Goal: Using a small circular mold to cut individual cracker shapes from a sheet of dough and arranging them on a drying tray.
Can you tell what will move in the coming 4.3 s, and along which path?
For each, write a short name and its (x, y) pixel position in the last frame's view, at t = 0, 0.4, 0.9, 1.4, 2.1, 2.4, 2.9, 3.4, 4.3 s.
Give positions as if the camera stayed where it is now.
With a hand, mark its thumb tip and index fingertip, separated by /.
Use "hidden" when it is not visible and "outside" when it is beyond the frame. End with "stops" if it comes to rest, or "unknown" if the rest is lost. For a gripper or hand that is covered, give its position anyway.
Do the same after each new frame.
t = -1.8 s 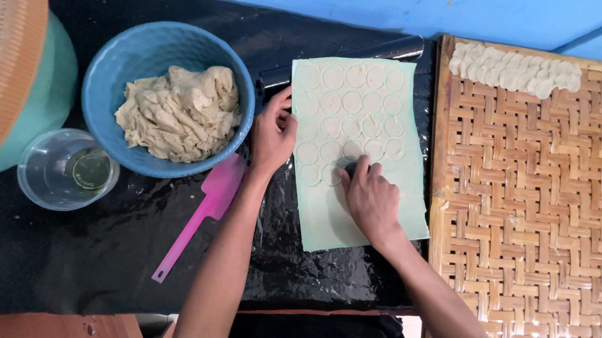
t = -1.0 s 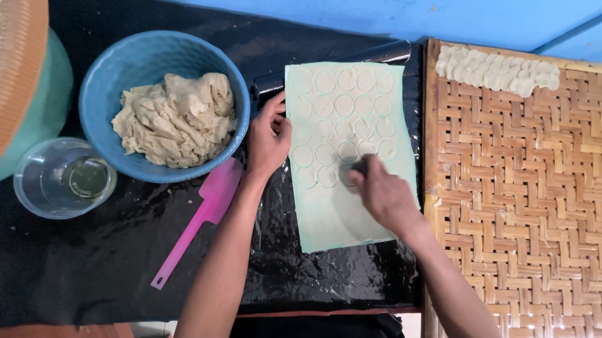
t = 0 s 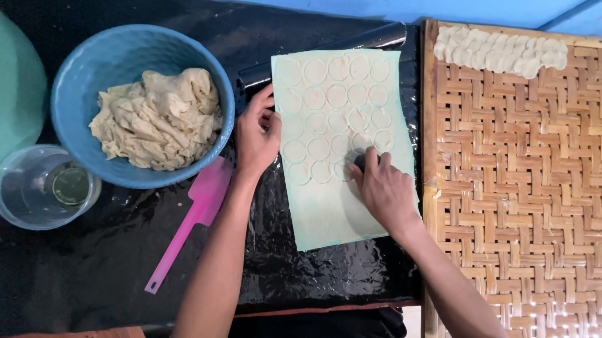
small black circular mold: (362, 163) (397, 165) (385, 158) (400, 153) (369, 259) (367, 234) (295, 181) (296, 179) (330, 182)
dough sheet on green plastic: (342, 147) (342, 147) (341, 146) (342, 145) (340, 149) (339, 133) (339, 127) (340, 126) (341, 132)
left hand: (275, 113)/(275, 82) (274, 112)/(273, 82) (275, 112)/(272, 83) (274, 111)/(273, 82) (278, 111)/(273, 84) (279, 111)/(270, 82) (280, 107)/(270, 82) (282, 109)/(272, 82) (275, 99)/(274, 81)
right hand: (352, 166)/(375, 162) (387, 167)/(409, 153) (374, 160)/(399, 161) (384, 158)/(402, 155) (361, 266)/(375, 242) (359, 240)/(374, 219) (285, 195)/(303, 170) (285, 186)/(307, 171) (321, 194)/(337, 170)

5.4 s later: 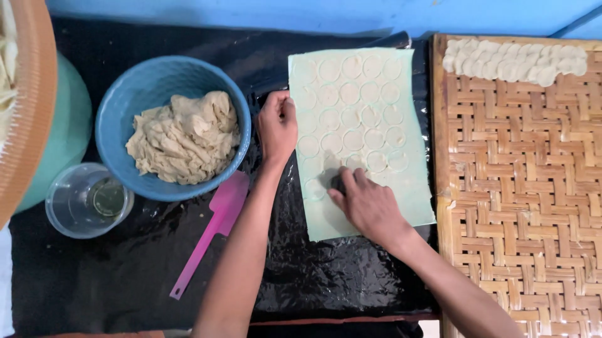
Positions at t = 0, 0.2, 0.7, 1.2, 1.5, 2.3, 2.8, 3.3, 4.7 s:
small black circular mold: (340, 184) (369, 177) (350, 179) (347, 180) (350, 178) (372, 176) (371, 176) (394, 176) (372, 210)
dough sheet on green plastic: (359, 143) (355, 139) (349, 135) (349, 134) (348, 134) (348, 134) (346, 133) (345, 134) (350, 117)
left hand: (291, 99)/(292, 95) (287, 93)/(288, 91) (283, 91)/(283, 90) (285, 92)/(285, 90) (284, 92)/(286, 90) (285, 91)/(286, 90) (283, 89)/(286, 87) (284, 89)/(286, 87) (283, 89)/(287, 81)
right hand: (333, 191)/(348, 173) (360, 181)/(379, 166) (341, 189)/(356, 168) (338, 188)/(355, 169) (337, 185)/(357, 169) (359, 176)/(385, 172) (362, 181)/(382, 172) (384, 182)/(404, 167) (367, 214)/(379, 201)

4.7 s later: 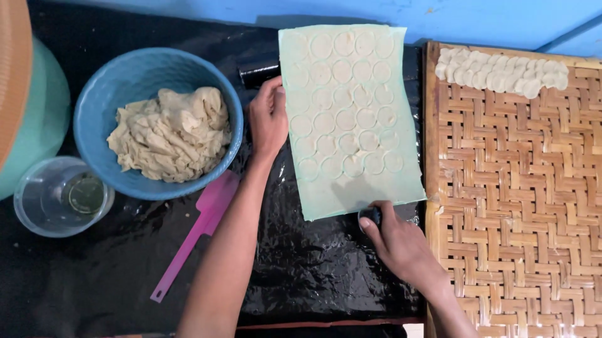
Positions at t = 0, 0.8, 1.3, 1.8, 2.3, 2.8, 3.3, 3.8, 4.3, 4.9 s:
small black circular mold: (370, 217) (303, 193) (340, 187) (329, 189) (331, 190) (365, 190) (353, 187) (352, 186) (392, 191) (377, 184)
right hand: (365, 220)/(377, 207) (296, 201)/(315, 181) (329, 197)/(349, 177) (318, 196)/(342, 183) (321, 194)/(343, 180) (358, 198)/(375, 178) (344, 194)/(368, 182) (342, 195)/(363, 178) (382, 198)/(401, 180) (367, 190)/(390, 183)

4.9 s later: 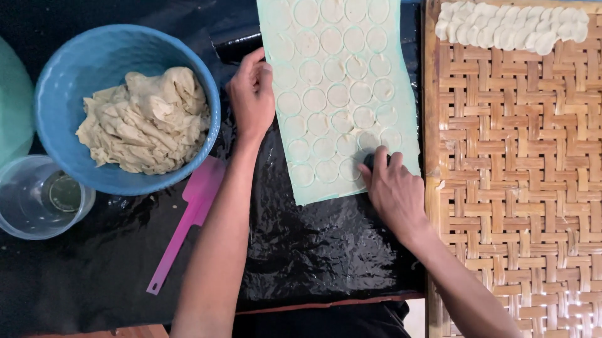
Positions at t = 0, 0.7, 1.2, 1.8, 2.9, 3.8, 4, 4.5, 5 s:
small black circular mold: (373, 161) (385, 160) (403, 163) (388, 164) (404, 192) (388, 125) (385, 126) (422, 118) (388, 127)
dough sheet on green plastic: (339, 94) (339, 97) (331, 92) (332, 95) (325, 105) stops
left hand: (268, 67)/(268, 51) (269, 70)/(269, 48) (260, 65)/(258, 42) (258, 67)/(257, 44) (255, 66)/(253, 46) stops
right hand: (362, 168)/(386, 160) (375, 165)/(394, 154) (393, 169)/(415, 150) (382, 168)/(403, 155) (405, 190)/(415, 183) (372, 129)/(398, 126) (374, 130)/(397, 125) (413, 119)/(432, 112) (379, 135)/(399, 117)

